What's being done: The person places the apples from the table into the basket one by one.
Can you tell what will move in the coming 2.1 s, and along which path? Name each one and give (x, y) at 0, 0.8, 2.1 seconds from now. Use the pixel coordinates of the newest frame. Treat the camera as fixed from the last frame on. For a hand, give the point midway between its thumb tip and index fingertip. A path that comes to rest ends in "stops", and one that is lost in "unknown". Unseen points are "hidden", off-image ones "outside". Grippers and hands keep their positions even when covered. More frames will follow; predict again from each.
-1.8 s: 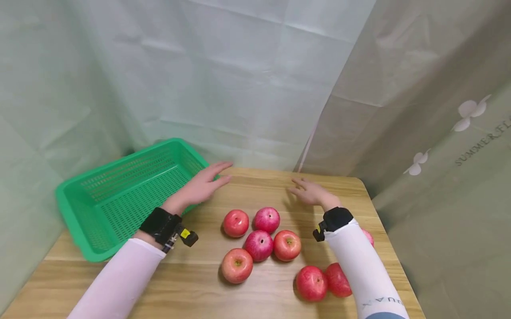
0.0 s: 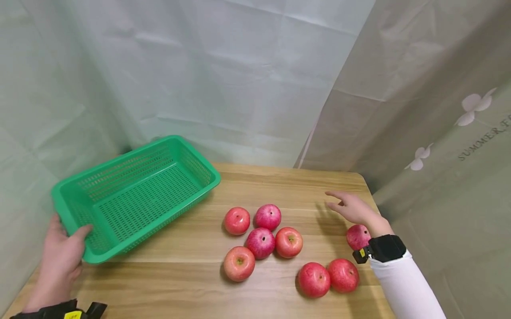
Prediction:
green plastic basket: (137, 197) (148, 191) (186, 177)
left hand: (70, 213) (77, 201) (122, 171)
right hand: (319, 199) (323, 202) (328, 208)

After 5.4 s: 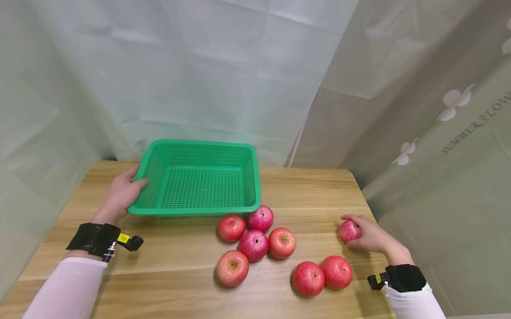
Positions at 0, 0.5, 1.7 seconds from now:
pinkish-red apple: (350, 231) (348, 226) (273, 176)
right hand: (336, 233) (332, 227) (259, 177)

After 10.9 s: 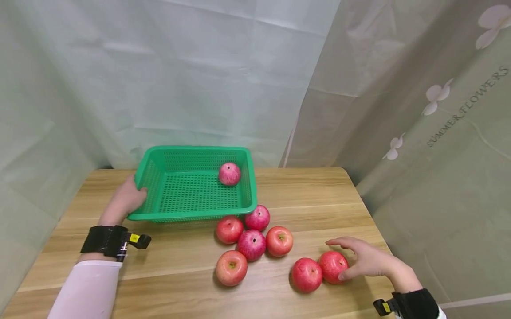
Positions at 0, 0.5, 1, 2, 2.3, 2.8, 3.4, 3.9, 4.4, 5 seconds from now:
red apple: (333, 267) (333, 267) (335, 267) (335, 266) (337, 265) (339, 258) (328, 241) (314, 227) (293, 211) (267, 194)
right hand: (324, 261) (325, 269) (322, 268) (322, 272) (324, 270) (326, 262) (315, 242) (302, 228) (281, 212) (254, 198)

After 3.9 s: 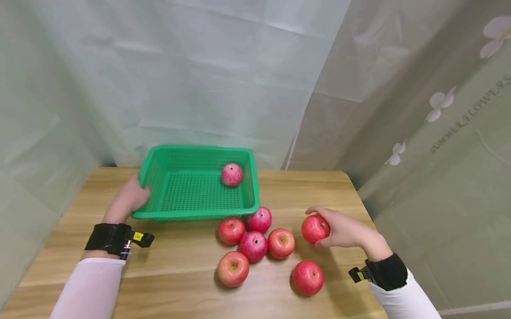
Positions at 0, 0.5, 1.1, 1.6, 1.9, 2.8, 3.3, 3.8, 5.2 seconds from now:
red apple: (315, 229) (295, 213) (269, 195) (247, 189) (240, 190) (235, 196) (234, 199) stops
right hand: (304, 230) (283, 214) (256, 199) (235, 191) (228, 191) (223, 199) stops

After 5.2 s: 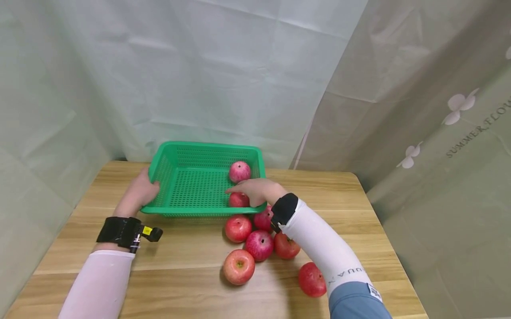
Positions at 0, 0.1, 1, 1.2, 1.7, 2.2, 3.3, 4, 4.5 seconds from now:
right hand: (232, 197) (232, 197) (229, 190) (231, 188) (232, 188) (232, 189) (239, 189) (263, 195) (287, 206)

